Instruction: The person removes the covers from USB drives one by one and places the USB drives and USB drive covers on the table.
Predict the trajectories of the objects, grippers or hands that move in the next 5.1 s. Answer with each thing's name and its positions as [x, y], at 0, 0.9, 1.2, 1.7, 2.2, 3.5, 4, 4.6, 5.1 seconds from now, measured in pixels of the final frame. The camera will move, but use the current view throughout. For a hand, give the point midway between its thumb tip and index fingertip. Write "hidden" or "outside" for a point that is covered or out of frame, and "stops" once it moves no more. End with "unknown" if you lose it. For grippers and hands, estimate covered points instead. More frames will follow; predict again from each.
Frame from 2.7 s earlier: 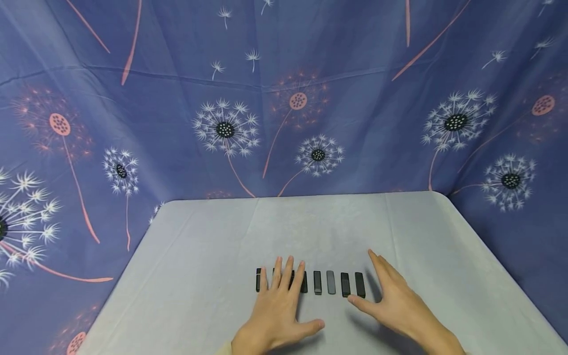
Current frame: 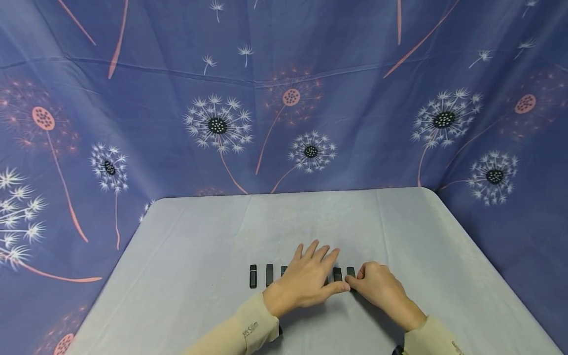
black USB drive: [351, 276] [352, 276] [354, 272] [352, 259] [338, 263] [317, 274] stops
black USB drive cap: [351, 269] [351, 269] [350, 266] [347, 253] [334, 257] [310, 267] [308, 270] stops
left hand: [350, 269] [335, 277] [329, 277] [312, 286] [307, 277] [317, 270] [322, 276] stops
right hand: [361, 286] [362, 287] [363, 283] [358, 263] [343, 271] [319, 283] [315, 282] [311, 289] [311, 287]

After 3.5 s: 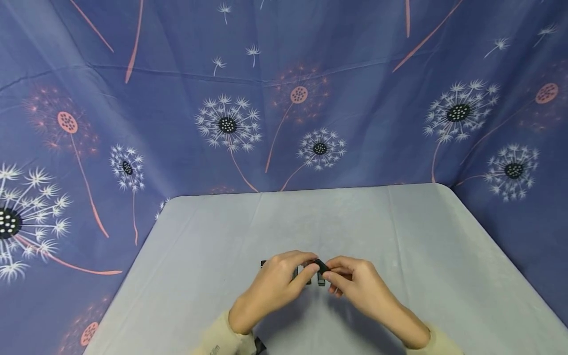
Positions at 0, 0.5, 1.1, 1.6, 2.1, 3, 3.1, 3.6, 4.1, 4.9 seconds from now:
left hand: [325, 266] [330, 272] [329, 274] [330, 275] [331, 274] [329, 278] [329, 278] [324, 273] [322, 273] [327, 272]
right hand: [328, 279] [323, 278] [319, 284] [320, 283] [321, 285] [317, 287] [317, 287] [314, 283] stops

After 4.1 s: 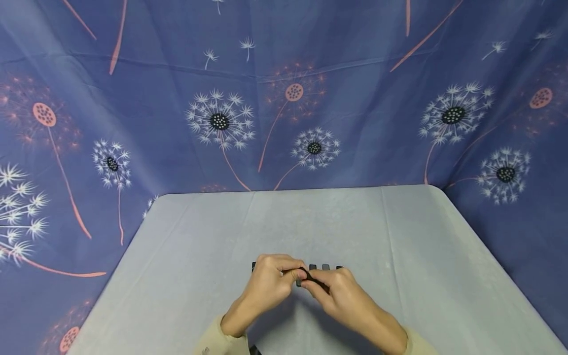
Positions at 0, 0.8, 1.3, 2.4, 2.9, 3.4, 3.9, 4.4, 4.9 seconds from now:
black USB drive: [314, 279] [319, 277] [318, 278] [340, 273] [339, 268] [340, 265] [343, 254] [355, 238] [364, 224]
black USB drive cap: [304, 270] [309, 269] [307, 268] [299, 258] [296, 254] [298, 248] [301, 234] [310, 222] [320, 216]
left hand: [316, 277] [321, 276] [318, 274] [283, 246] [305, 254] [304, 249] [306, 236] [317, 222] [328, 215]
right hand: [305, 285] [307, 284] [307, 284] [337, 289] [338, 272] [344, 270] [349, 258] [360, 239] [370, 223]

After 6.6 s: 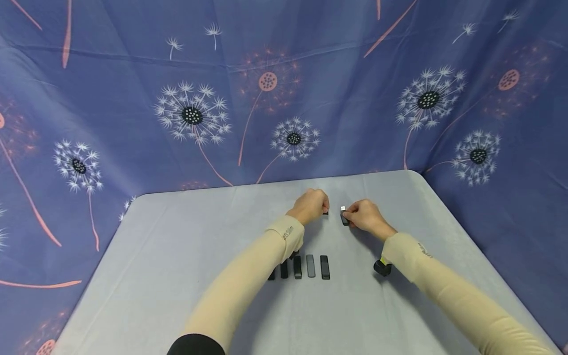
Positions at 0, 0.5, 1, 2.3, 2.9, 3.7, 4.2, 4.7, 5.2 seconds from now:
black USB drive cap: [326, 213] [332, 212] stops
left hand: [334, 211] [339, 211] [342, 210] [341, 210] [341, 210] [339, 210] [337, 213] [331, 226] [322, 256]
right hand: [351, 216] [351, 216] [351, 216] [352, 217] [352, 216] [352, 216] [354, 215] [354, 233] [339, 251]

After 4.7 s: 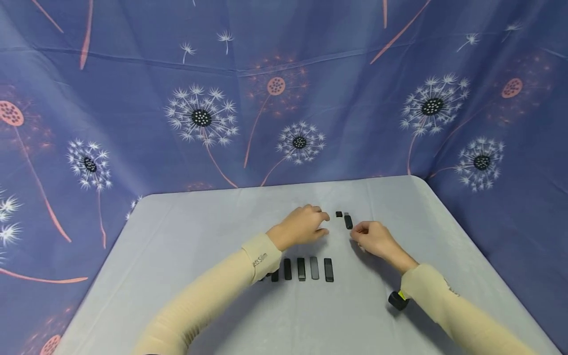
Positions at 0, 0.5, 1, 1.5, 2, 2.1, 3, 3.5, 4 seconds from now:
left hand: [336, 228] [327, 258] [307, 259] [297, 264] [303, 261] [307, 261] [329, 260] [328, 265] [333, 263]
right hand: [358, 236] [344, 253] [336, 266] [324, 271] [319, 269] [320, 269] [341, 266] [337, 273] [334, 276]

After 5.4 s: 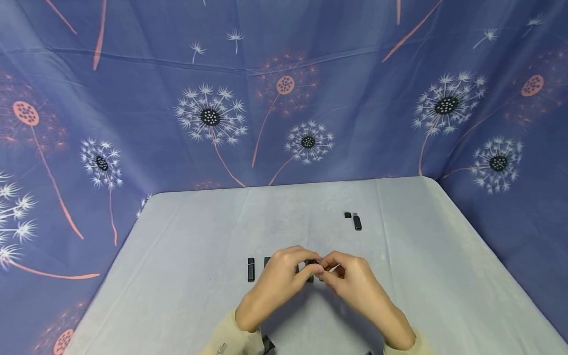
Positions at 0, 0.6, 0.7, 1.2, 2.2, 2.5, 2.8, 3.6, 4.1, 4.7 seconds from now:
black USB drive: [319, 264] [318, 267] [318, 269] [316, 275] [314, 269] [315, 268] [315, 269] [313, 275] stops
left hand: [329, 266] [326, 271] [326, 273] [320, 278] [316, 271] [317, 269] [317, 271] [313, 278] stops
right hand: [323, 275] [317, 276] [317, 277] [311, 285] [308, 276] [308, 273] [307, 276] [305, 284] stops

